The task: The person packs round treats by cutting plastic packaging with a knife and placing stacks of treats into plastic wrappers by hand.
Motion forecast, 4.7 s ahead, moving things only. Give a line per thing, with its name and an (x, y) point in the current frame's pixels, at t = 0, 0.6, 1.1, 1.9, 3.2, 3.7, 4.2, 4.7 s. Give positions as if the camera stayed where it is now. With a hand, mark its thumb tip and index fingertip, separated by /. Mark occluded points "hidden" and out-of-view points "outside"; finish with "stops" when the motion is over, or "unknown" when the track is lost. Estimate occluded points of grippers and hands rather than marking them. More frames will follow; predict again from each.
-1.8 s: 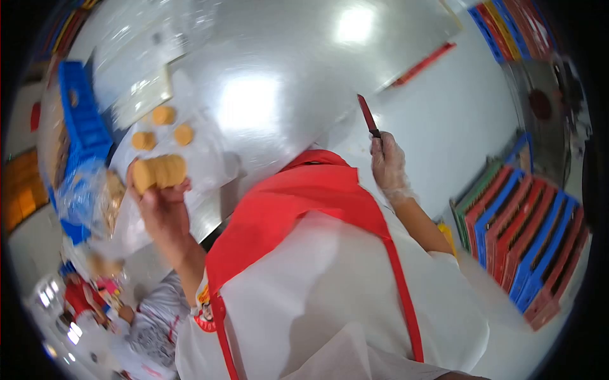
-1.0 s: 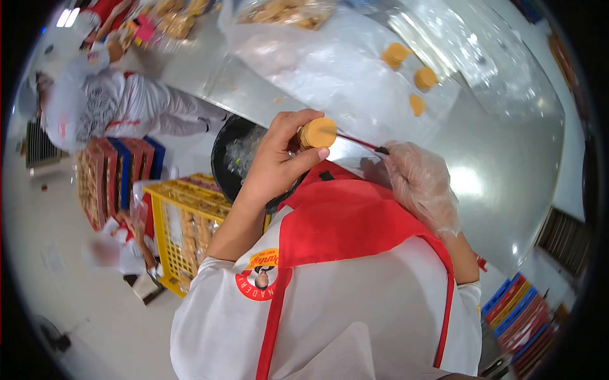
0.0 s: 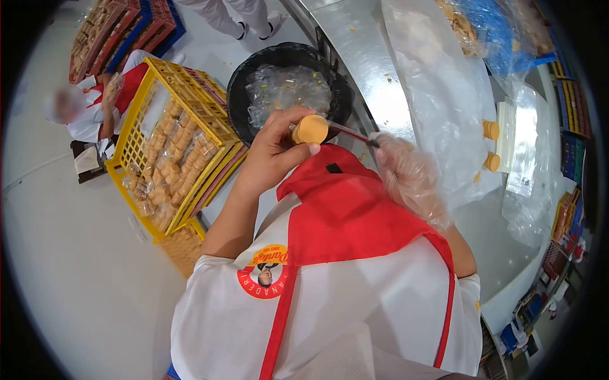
black-handled knife: (360, 137) (359, 146) (371, 137) (370, 145) (373, 144) (367, 158) (385, 159) (400, 153)
stack of round golden cookies: (310, 130) (319, 132) (324, 130) (326, 126) (323, 130) (331, 129) (336, 133) (346, 136)
left hand: (314, 148)/(311, 116) (318, 149)/(320, 115) (326, 148)/(328, 116) (329, 145)/(328, 109) (324, 150)/(325, 113) (332, 149)/(334, 111) (333, 151)/(338, 114) (348, 156)/(350, 119)
right hand: (381, 153)/(377, 142) (386, 161)/(382, 149) (391, 158)/(389, 144) (395, 161)/(391, 148) (391, 169)/(388, 159) (398, 174)/(396, 161) (406, 175)/(407, 163) (412, 176)/(412, 164)

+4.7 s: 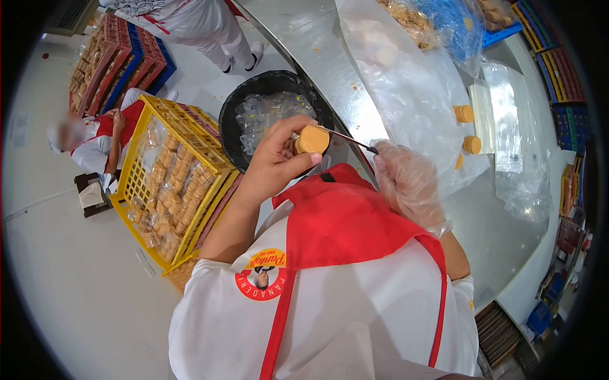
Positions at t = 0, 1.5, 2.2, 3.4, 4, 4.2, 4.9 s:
black-handled knife: (356, 142) (366, 146) (416, 117) (424, 128) stops
stack of round golden cookies: (312, 141) (328, 144) (336, 146) (417, 182) (423, 180) (427, 182) (424, 176)
left hand: (316, 158)/(314, 125) (327, 161)/(328, 125) (338, 167)/(339, 128) (405, 191)/(428, 171) (411, 195)/(429, 165) (412, 195)/(430, 164) (414, 191)/(429, 162)
right hand: (377, 164)/(374, 153) (389, 172)/(386, 160) (423, 144)/(430, 125) (430, 186)/(413, 152) (449, 177)/(424, 153) (446, 201)/(429, 158) (442, 198)/(446, 154)

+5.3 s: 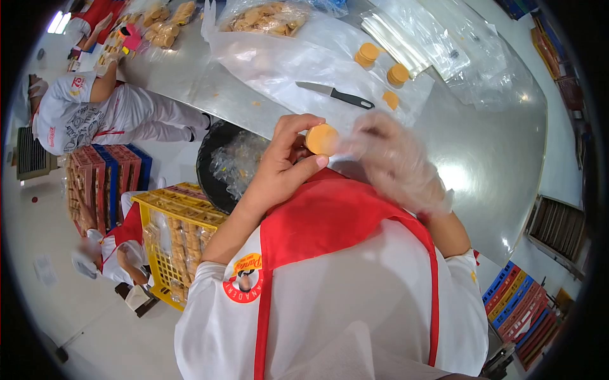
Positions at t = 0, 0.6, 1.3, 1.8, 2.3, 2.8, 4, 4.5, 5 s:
stack of round golden cookies: (322, 140) (326, 136) (305, 144) (361, 144) (384, 137) (383, 138) (374, 139) (378, 135) (382, 128)
left hand: (322, 159)/(320, 123) (325, 156)/(321, 119) (307, 169)/(302, 124) (353, 160)/(360, 128) (344, 176)/(344, 148) (314, 203)/(312, 200) (277, 186)/(274, 187) (297, 203)/(300, 196) (266, 97)/(272, 88)
right hand: (366, 152)/(340, 139) (375, 136)/(338, 105) (357, 129)/(364, 133) (367, 156)/(354, 128) (381, 156)/(386, 116) (381, 152)/(386, 118) (367, 148)/(384, 119) (367, 146)/(388, 117) (375, 138)/(393, 111)

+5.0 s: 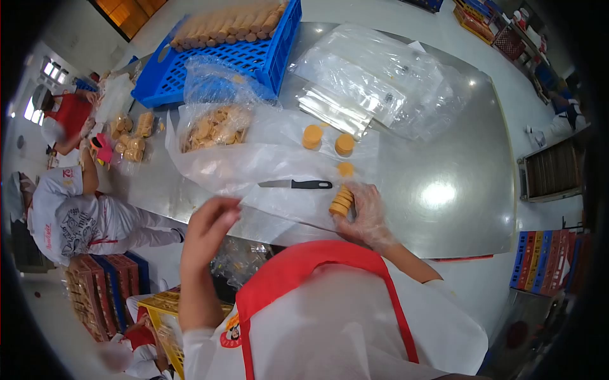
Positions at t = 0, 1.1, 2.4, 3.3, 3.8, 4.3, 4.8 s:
stack of round golden cookies: (342, 201) (356, 189) (361, 190) (269, 216) (214, 252) (228, 298) (222, 149)
clear plastic wrapper: hidden hidden (330, 107) (189, 189) (171, 221) (203, 222) (245, 223)
left hand: (234, 215)/(237, 203) (323, 76)/(314, 73) (309, 69)/(307, 67) (157, 205)/(151, 208) (193, 244)/(162, 239) (182, 221)/(177, 201) (209, 198)/(212, 207)
right hand: (338, 212)/(346, 183) (350, 205)/(364, 172) (356, 202)/(369, 172) (259, 240)/(250, 181) (216, 290)/(196, 200) (258, 311)/(202, 285) (239, 144)/(217, 137)

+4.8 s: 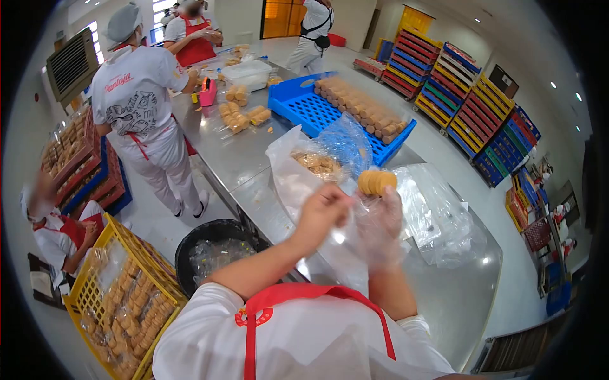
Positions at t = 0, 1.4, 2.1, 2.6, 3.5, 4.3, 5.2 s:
stack of round golden cookies: (377, 182) (346, 216) (336, 260) (319, 257) (349, 191) (339, 189) (275, 222)
clear plastic wrapper: (354, 228) (301, 262) (304, 268) (315, 256) (342, 177) (354, 209) (286, 226)
left hand: (349, 199)/(344, 205) (348, 226)/(348, 220) (339, 252)/(341, 244) (344, 229)/(353, 209) (350, 210)/(330, 160) (329, 211)/(326, 188) (255, 192)/(274, 201)
right hand: (391, 187)/(377, 176) (345, 230)/(345, 200) (347, 275)/(330, 236) (333, 274)/(319, 235) (341, 216)/(367, 178) (335, 215)/(355, 180) (417, 231)/(414, 228)

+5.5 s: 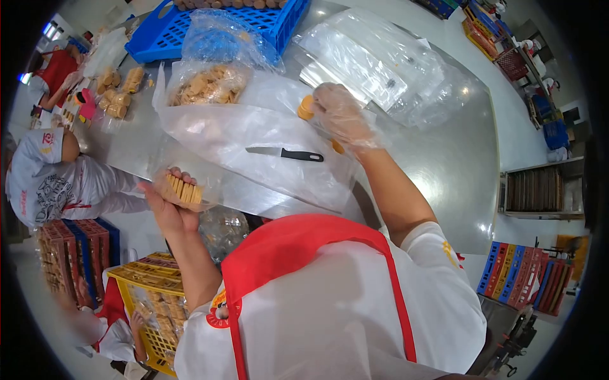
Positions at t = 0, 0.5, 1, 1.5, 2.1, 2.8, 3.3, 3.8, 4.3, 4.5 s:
stack of round golden cookies: (183, 190) (189, 191) (189, 189) (194, 187) (176, 183) (158, 134) (196, 196) (211, 210) (161, 211) (163, 204)
clear plastic wrapper: (195, 180) (205, 189) (206, 189) (204, 205) (158, 163) (99, 129) (232, 195) (248, 200) (186, 206) (188, 200)
left hand: (136, 186)/(167, 172) (147, 184)/(177, 174) (146, 178)/(176, 168) (141, 172)/(182, 161) (137, 168)/(168, 163) (118, 115)/(143, 105) (230, 267)/(194, 167) (261, 262)/(199, 191) (138, 232)/(140, 197) (137, 227)/(144, 191)
right hand: (313, 104)/(319, 100) (302, 108)/(310, 106) (336, 89)/(341, 77) (357, 125)/(358, 121) (369, 130)/(369, 127) (370, 138)/(369, 137) (369, 139)/(368, 137) (368, 139)/(367, 137) (377, 134)/(378, 130) (350, 123)/(352, 115)

